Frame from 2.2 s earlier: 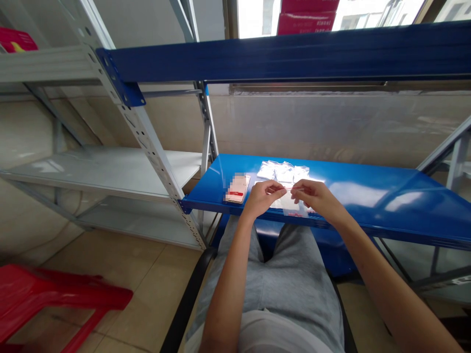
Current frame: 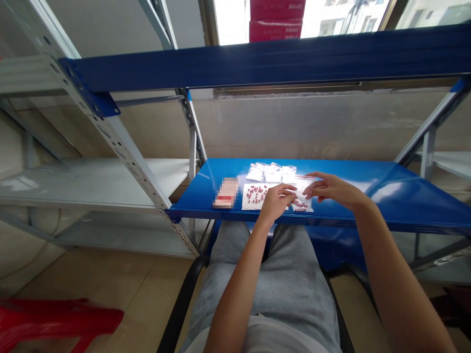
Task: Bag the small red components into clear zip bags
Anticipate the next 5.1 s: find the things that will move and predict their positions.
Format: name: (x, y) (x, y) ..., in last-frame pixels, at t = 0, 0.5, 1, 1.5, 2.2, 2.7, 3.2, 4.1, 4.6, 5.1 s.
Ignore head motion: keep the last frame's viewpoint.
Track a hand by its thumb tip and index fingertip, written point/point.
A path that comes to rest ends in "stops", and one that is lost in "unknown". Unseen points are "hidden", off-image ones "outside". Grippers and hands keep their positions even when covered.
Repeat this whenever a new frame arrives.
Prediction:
clear zip bag with red components: (302, 195) (322, 196) (324, 199) (316, 201) stops
clear zip bag: (256, 172) (256, 172) (256, 172) (256, 172) (256, 170) (263, 176) (270, 193) (267, 194) (264, 199) (262, 198)
left hand: (296, 195)/(298, 190) (312, 200)/(308, 181) (318, 202)/(322, 189) (265, 177)/(268, 171) (253, 173)/(252, 170) (257, 177)/(261, 174) (267, 192)/(263, 183) (260, 190)/(255, 183) (275, 202)/(269, 200) (274, 198)/(266, 182)
right hand: (307, 193)/(301, 179) (319, 197)/(322, 190) (321, 199)/(324, 195) (300, 181)/(300, 183) (260, 177)/(262, 174) (269, 173)/(273, 169) (276, 178)/(284, 181) (278, 183)/(285, 187) (267, 192)/(269, 200) (265, 196)/(268, 206)

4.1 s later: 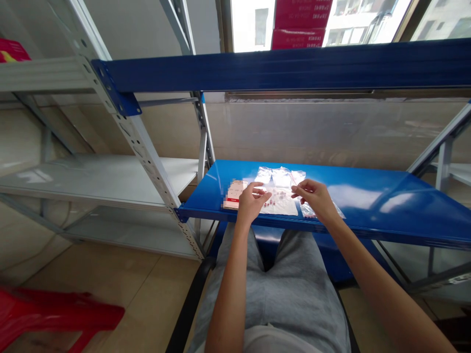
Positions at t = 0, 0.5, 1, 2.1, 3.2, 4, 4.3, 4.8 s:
clear zip bag: (279, 198) (276, 203) (274, 202) (268, 200) (255, 208) (262, 211) stops
left hand: (271, 193)/(265, 186) (286, 207)/(280, 204) (286, 203)/(278, 186) (274, 197)/(266, 184) (267, 197)/(255, 188) (278, 206)/(271, 193) (278, 206)/(272, 193) (274, 200)/(268, 193)
right hand: (290, 187)/(297, 192) (279, 196)/(280, 204) (278, 200)/(280, 210) (281, 196)/(277, 193) (276, 202)/(274, 204) (276, 196)/(274, 199) (279, 194)/(275, 194) (277, 200)/(274, 200)

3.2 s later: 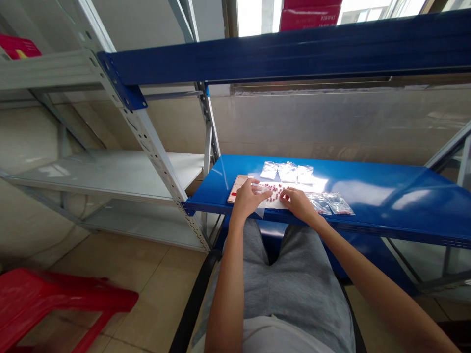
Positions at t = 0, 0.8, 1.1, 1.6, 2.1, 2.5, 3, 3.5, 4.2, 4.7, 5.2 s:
left hand: (273, 192)/(260, 182) (284, 201)/(277, 187) (284, 201)/(277, 188) (280, 195)/(273, 187) (281, 197)/(274, 188) (283, 201)/(278, 192) (275, 196)/(269, 190) (274, 195)/(268, 190) (283, 200)/(277, 191) (271, 194)/(264, 189) (270, 194)/(264, 189)
right hand: (282, 197)/(280, 199) (282, 191)/(280, 193) (285, 189)/(281, 189) (283, 196)/(280, 195) (285, 188)/(284, 190) (279, 193)/(274, 198) (277, 197)/(274, 199) (276, 196)/(274, 199) (281, 191)/(278, 193) (273, 198)/(271, 198) (273, 199)/(271, 201)

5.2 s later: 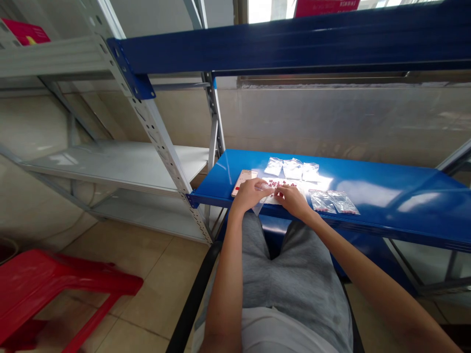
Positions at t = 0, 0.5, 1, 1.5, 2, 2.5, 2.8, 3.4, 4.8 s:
clear zip bag: (260, 200) (260, 201) (266, 202) (270, 203) (264, 201) (261, 201) (263, 201) (269, 203) (252, 200)
left hand: (275, 190)/(268, 185) (275, 191)/(269, 184) (283, 194)/(277, 186) (287, 196)/(283, 187) (280, 193)/(274, 185) (277, 192)/(272, 184) (278, 194)/(271, 185) (286, 199)/(281, 187) (268, 189)/(261, 182)
right hand: (277, 195)/(275, 197) (278, 194)/(275, 197) (285, 188)/(284, 190) (283, 190)/(282, 195) (283, 192)/(280, 193) (279, 193)/(275, 195) (281, 189)/(278, 190) (282, 190)/(279, 193) (274, 193)/(271, 195)

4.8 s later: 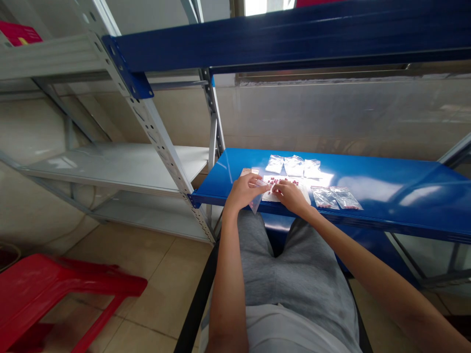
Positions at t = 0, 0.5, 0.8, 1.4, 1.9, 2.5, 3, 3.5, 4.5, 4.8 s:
clear zip bag: (255, 198) (269, 201) (276, 200) (278, 197) (288, 192) (292, 191) (296, 191) (299, 193) (305, 194) (306, 197)
left hand: (271, 187)/(264, 180) (286, 198)/(281, 186) (293, 199)/(289, 186) (290, 189)/(283, 179) (287, 182)/(285, 176) (288, 181)/(286, 184) (293, 180)/(291, 185) (299, 182)/(297, 185) (310, 186)/(306, 188) (308, 187)/(306, 191)
right hand: (276, 190)/(273, 193) (281, 187)/(279, 191) (285, 189)/(284, 196) (287, 192)/(288, 192) (298, 186)/(299, 180) (302, 182)/(305, 188) (305, 183)/(306, 187) (302, 182)/(305, 187) (311, 185)/(311, 190) (317, 189)/(316, 192)

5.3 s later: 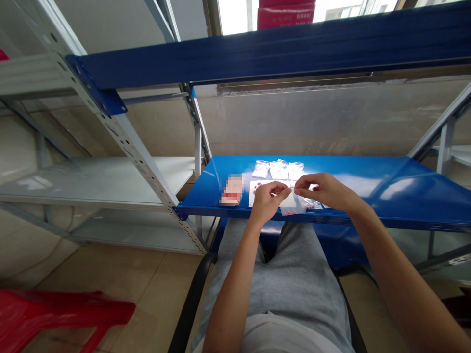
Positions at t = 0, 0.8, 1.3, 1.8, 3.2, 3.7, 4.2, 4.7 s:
clear zip bag: (291, 201) (303, 195) (306, 189) (327, 184) (351, 198) stops
left hand: (293, 188)/(291, 192) (299, 189)/(299, 189) (307, 199)/(303, 190) (320, 193)/(318, 188) (341, 200)/(339, 184) (295, 177)/(292, 174) (294, 177)/(298, 177) (292, 169)/(290, 167)
right hand: (294, 191)/(297, 194) (305, 188)/(305, 190) (312, 178)/(312, 183) (331, 188)/(331, 186) (347, 196)/(352, 193) (309, 174)/(311, 172) (305, 174)/(303, 169) (307, 171)/(308, 167)

